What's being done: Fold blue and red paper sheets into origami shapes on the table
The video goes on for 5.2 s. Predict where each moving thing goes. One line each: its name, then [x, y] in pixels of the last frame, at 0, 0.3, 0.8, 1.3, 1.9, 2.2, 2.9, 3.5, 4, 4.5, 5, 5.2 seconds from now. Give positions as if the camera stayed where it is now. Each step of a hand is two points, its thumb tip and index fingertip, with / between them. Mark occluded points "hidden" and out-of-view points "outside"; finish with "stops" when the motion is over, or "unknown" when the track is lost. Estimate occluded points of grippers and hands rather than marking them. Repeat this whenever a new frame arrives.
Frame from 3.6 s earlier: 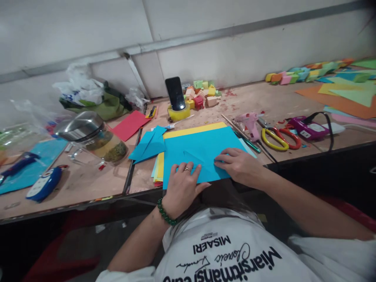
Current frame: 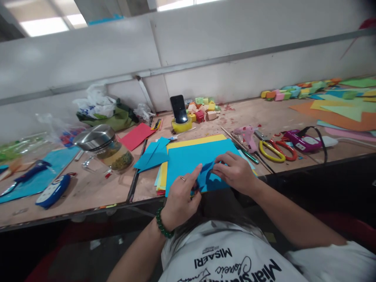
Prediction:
folded blue origami paper: [207, 175] [205, 169] [199, 169] [203, 170] [204, 164] [202, 173] [205, 164] [201, 166] [200, 157] [198, 158] [195, 157] [194, 157]
left hand: [194, 187]/[203, 164] [194, 187]/[204, 166] [195, 190]/[186, 173] [181, 190]/[194, 179] [186, 168]/[183, 150] [191, 176]/[203, 171] [194, 168]/[192, 153] [192, 162]/[193, 161] [185, 164]/[192, 167] [197, 189]/[196, 175] [197, 188]/[194, 176] [198, 185]/[195, 172]
right hand: [212, 168]/[215, 171] [209, 171]/[212, 172] [217, 170]/[212, 171] [227, 177]/[214, 174] [218, 165]/[220, 147] [216, 173]/[209, 175] [227, 173]/[217, 174] [215, 172]/[213, 154] [215, 163]/[213, 169] [207, 168]/[208, 172] [200, 161]/[207, 164] [199, 160]/[207, 164]

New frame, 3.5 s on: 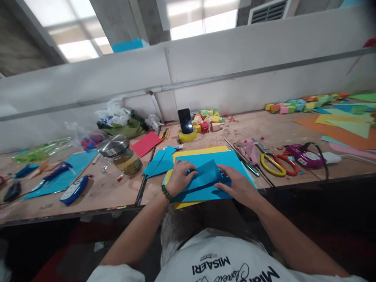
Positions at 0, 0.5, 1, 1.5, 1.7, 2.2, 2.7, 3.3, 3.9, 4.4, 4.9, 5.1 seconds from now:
folded blue origami paper: [203, 175] [203, 167] [201, 167] stops
left hand: [195, 171]/[197, 170] [189, 173]/[195, 175] [199, 196]/[198, 183] [199, 195]/[197, 184] [200, 193]/[198, 181] [201, 195]/[198, 182] [202, 198]/[199, 183] [204, 195]/[201, 181] [203, 198]/[201, 184] [205, 199]/[201, 184] stops
right hand: [216, 181]/[215, 165] [216, 173]/[215, 179] [209, 177]/[210, 181] [203, 170]/[210, 173] [202, 169]/[209, 173] [203, 169]/[209, 173] [203, 170]/[209, 173] [204, 178]/[206, 166] [218, 168]/[221, 164] [204, 180]/[206, 172] [216, 168]/[218, 168] [204, 182]/[201, 185]

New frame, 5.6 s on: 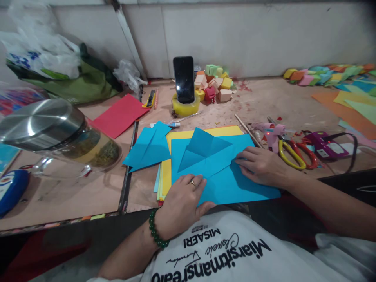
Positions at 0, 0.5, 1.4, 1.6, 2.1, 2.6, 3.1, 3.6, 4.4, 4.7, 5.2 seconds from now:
left hand: [215, 204]/[208, 181] [201, 179]/[199, 169] [203, 189]/[205, 183] [202, 189]/[203, 185] [202, 189]/[206, 182] [200, 189]/[205, 186] [202, 190]/[207, 183] [202, 188]/[205, 182] [203, 192]/[207, 183] stops
right hand: [239, 165]/[235, 166] [227, 170]/[230, 173] [217, 176]/[219, 177] [210, 168]/[217, 167] [210, 167]/[217, 169] [211, 168]/[218, 168] [211, 169]/[217, 168] [211, 169]/[217, 168] [210, 174]/[211, 154] [223, 164]/[223, 150] [214, 187]/[207, 183]

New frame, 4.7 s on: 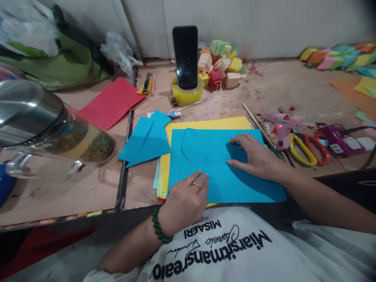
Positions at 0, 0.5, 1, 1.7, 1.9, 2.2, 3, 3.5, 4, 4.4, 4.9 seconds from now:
folded blue origami paper: [205, 154] [207, 155] [206, 154] [206, 155] [206, 155] [206, 156] [209, 159] [207, 163] stops
left hand: [207, 190]/[211, 180] [209, 190]/[210, 180] [212, 191]/[213, 179] [211, 196]/[211, 183] [210, 196]/[210, 183] [210, 193]/[208, 187] [194, 173]/[202, 170] [195, 186]/[204, 177] [201, 197]/[202, 192] [200, 194]/[207, 184] [199, 194]/[204, 187]
right hand: [227, 159]/[228, 144] [217, 184]/[209, 180] [235, 171]/[222, 173] [219, 169]/[225, 163] [233, 160]/[241, 158] [236, 161]/[223, 160] [225, 178]/[224, 181] [226, 178]/[217, 181] [210, 170]/[218, 169] [210, 167]/[217, 168] [210, 167]/[218, 169]

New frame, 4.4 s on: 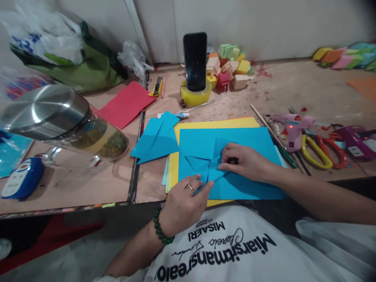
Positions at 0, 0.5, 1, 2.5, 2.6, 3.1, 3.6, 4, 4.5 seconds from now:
folded blue origami paper: [211, 161] [212, 162] [211, 161] [215, 161] [215, 161] [215, 160] [215, 169] [213, 163] [213, 163]
left hand: [207, 191]/[214, 182] [206, 191]/[211, 185] [207, 190]/[211, 184] [215, 196]/[216, 188] [215, 195]/[215, 189] [212, 177]/[210, 183] [205, 173]/[209, 167] [209, 190]/[217, 184] [210, 194]/[217, 189]
right hand: [217, 165]/[224, 167] [217, 165]/[225, 168] [214, 175]/[218, 156] [248, 159]/[245, 160] [252, 159]/[248, 159] [234, 168]/[228, 168] [229, 175]/[227, 176] [238, 174]/[234, 177] [220, 164]/[228, 165]

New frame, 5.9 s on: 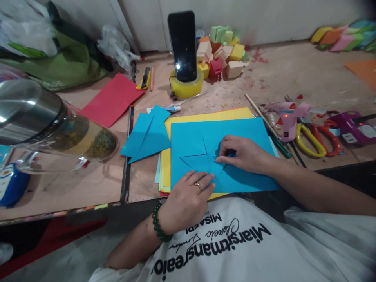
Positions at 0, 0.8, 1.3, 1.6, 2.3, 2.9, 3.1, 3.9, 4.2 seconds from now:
left hand: [205, 192]/[216, 186] [213, 190]/[220, 178] [215, 191]/[220, 180] [215, 192]/[220, 183] [212, 189]/[216, 183] [210, 191]/[215, 186] [211, 190]/[212, 187] [212, 194]/[213, 188] [209, 192]/[213, 187]
right hand: [215, 159]/[222, 158] [224, 155]/[226, 143] [231, 157]/[222, 160] [234, 164]/[225, 165] [219, 171]/[226, 156] [211, 155]/[219, 147] [207, 152]/[214, 146] [225, 161]/[228, 149] [232, 156]/[231, 151]

